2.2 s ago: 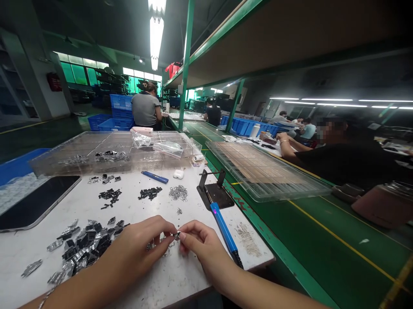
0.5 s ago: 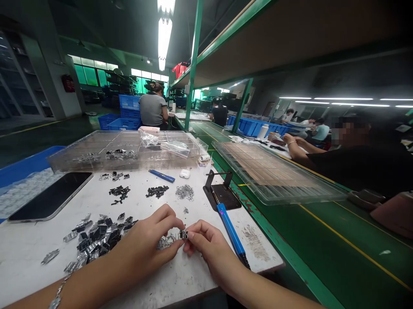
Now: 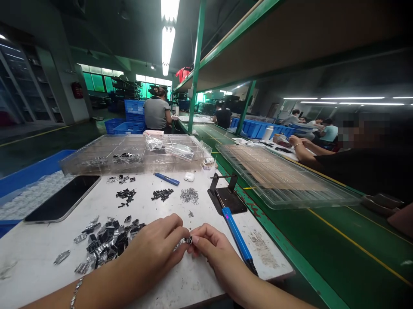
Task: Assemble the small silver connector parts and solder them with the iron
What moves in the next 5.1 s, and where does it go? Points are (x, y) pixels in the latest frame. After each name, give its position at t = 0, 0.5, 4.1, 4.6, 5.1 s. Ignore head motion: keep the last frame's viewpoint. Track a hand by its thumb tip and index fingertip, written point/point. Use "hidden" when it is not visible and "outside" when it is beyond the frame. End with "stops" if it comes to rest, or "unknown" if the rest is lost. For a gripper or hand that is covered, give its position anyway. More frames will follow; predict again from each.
blue soldering iron: (234, 230) (234, 230) hidden hidden (246, 229)
small silver and black connector: (189, 240) (189, 240) (173, 209) (174, 211) (173, 208)
left hand: (184, 241)/(188, 240) (183, 237)/(186, 240) (171, 212)/(176, 212) (172, 213)/(176, 216) (172, 208)/(174, 214)

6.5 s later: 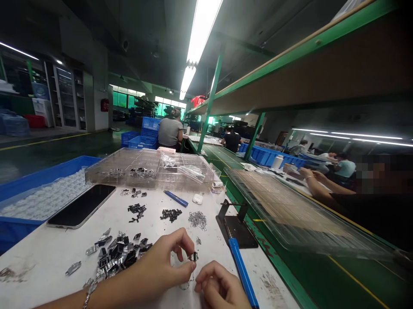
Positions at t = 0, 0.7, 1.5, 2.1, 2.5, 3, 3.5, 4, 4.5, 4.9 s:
small silver and black connector: (194, 257) (198, 273) (199, 276) (200, 269) (199, 270) (198, 271) (197, 264) (155, 217) (133, 191) (135, 192)
left hand: (191, 266)/(191, 256) (192, 278)/(199, 273) (195, 281)/(202, 276) (191, 272)/(202, 267) (193, 273)/(200, 268) (193, 276)/(199, 269) (195, 269)/(200, 260) (159, 223)/(159, 215) (134, 194)/(133, 190) (136, 194)/(134, 187)

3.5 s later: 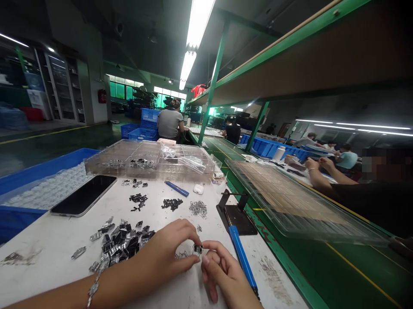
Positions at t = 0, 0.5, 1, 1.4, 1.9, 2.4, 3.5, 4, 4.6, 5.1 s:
small silver and black connector: (198, 249) (157, 206) (134, 182) (136, 182) hidden hidden hidden hidden hidden hidden
smartphone: (85, 194) (85, 194) (85, 194) (85, 194) (93, 194) (105, 177) (105, 174) (111, 174) (111, 176) (107, 177)
left hand: (195, 253)/(201, 246) (160, 211)/(160, 204) (135, 184)/(134, 181) (138, 185)/(135, 178) (111, 189)/(100, 168) (122, 172)/(101, 152) (157, 190)/(158, 185) (126, 171)/(104, 158) (126, 171)/(102, 157) (164, 216)/(167, 204)
right hand: (204, 252)/(199, 250) (204, 252)/(197, 256) (202, 255)/(196, 262) (201, 258)/(196, 265) stops

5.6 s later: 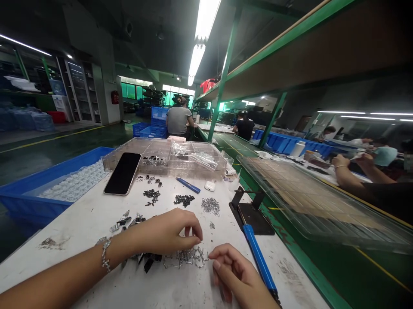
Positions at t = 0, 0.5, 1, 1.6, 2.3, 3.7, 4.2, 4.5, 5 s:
small silver and black connector: hidden (215, 257) (216, 257) (215, 258) (214, 259) (213, 247) stops
left hand: (196, 242)/(202, 246) (219, 252)/(215, 256) (216, 252)/(215, 259) (165, 186)/(164, 187) (162, 191)/(157, 194) (214, 243)/(213, 246) (214, 243)/(214, 247) stops
right hand: (213, 257)/(209, 259) (215, 262)/(214, 257) (216, 261)/(214, 251) (215, 259)/(215, 259) (212, 258)/(213, 258) (217, 247)/(210, 249) (219, 246)/(211, 248) (218, 248)/(215, 254) (218, 250)/(217, 256)

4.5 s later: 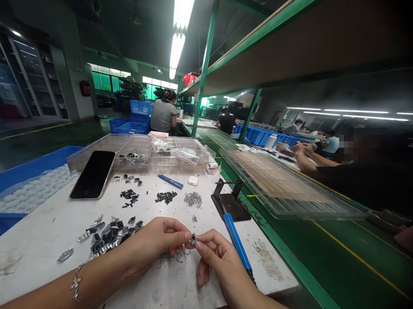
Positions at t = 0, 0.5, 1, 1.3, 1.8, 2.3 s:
small silver and black connector: (194, 240) (194, 240) (195, 242) (195, 244) (197, 248) (199, 244)
left hand: (194, 234)/(192, 240) (195, 233)/(192, 242) (195, 237)/(194, 245) (196, 237)/(194, 245) (199, 244)/(195, 245) (196, 246)/(200, 252)
right hand: (198, 240)/(196, 246) (197, 242)/(198, 247) (196, 248)/(197, 249) (196, 250)/(198, 251) (199, 250)/(199, 251) (200, 245)/(200, 250)

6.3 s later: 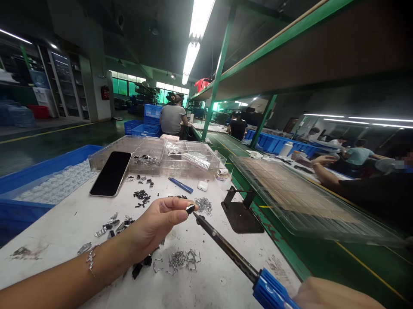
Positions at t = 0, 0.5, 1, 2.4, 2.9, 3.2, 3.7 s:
blue soldering iron: hidden hidden (260, 269) (252, 250) stops
small silver and black connector: (190, 209) (190, 210) (184, 198) (210, 279) (213, 252) (211, 251) (211, 249)
left hand: (189, 212)/(189, 209) (189, 211)/(189, 209) (183, 200)/(183, 201) (217, 293)/(202, 278) (201, 228)/(197, 237) (177, 217)/(181, 209) (176, 214)/(180, 208)

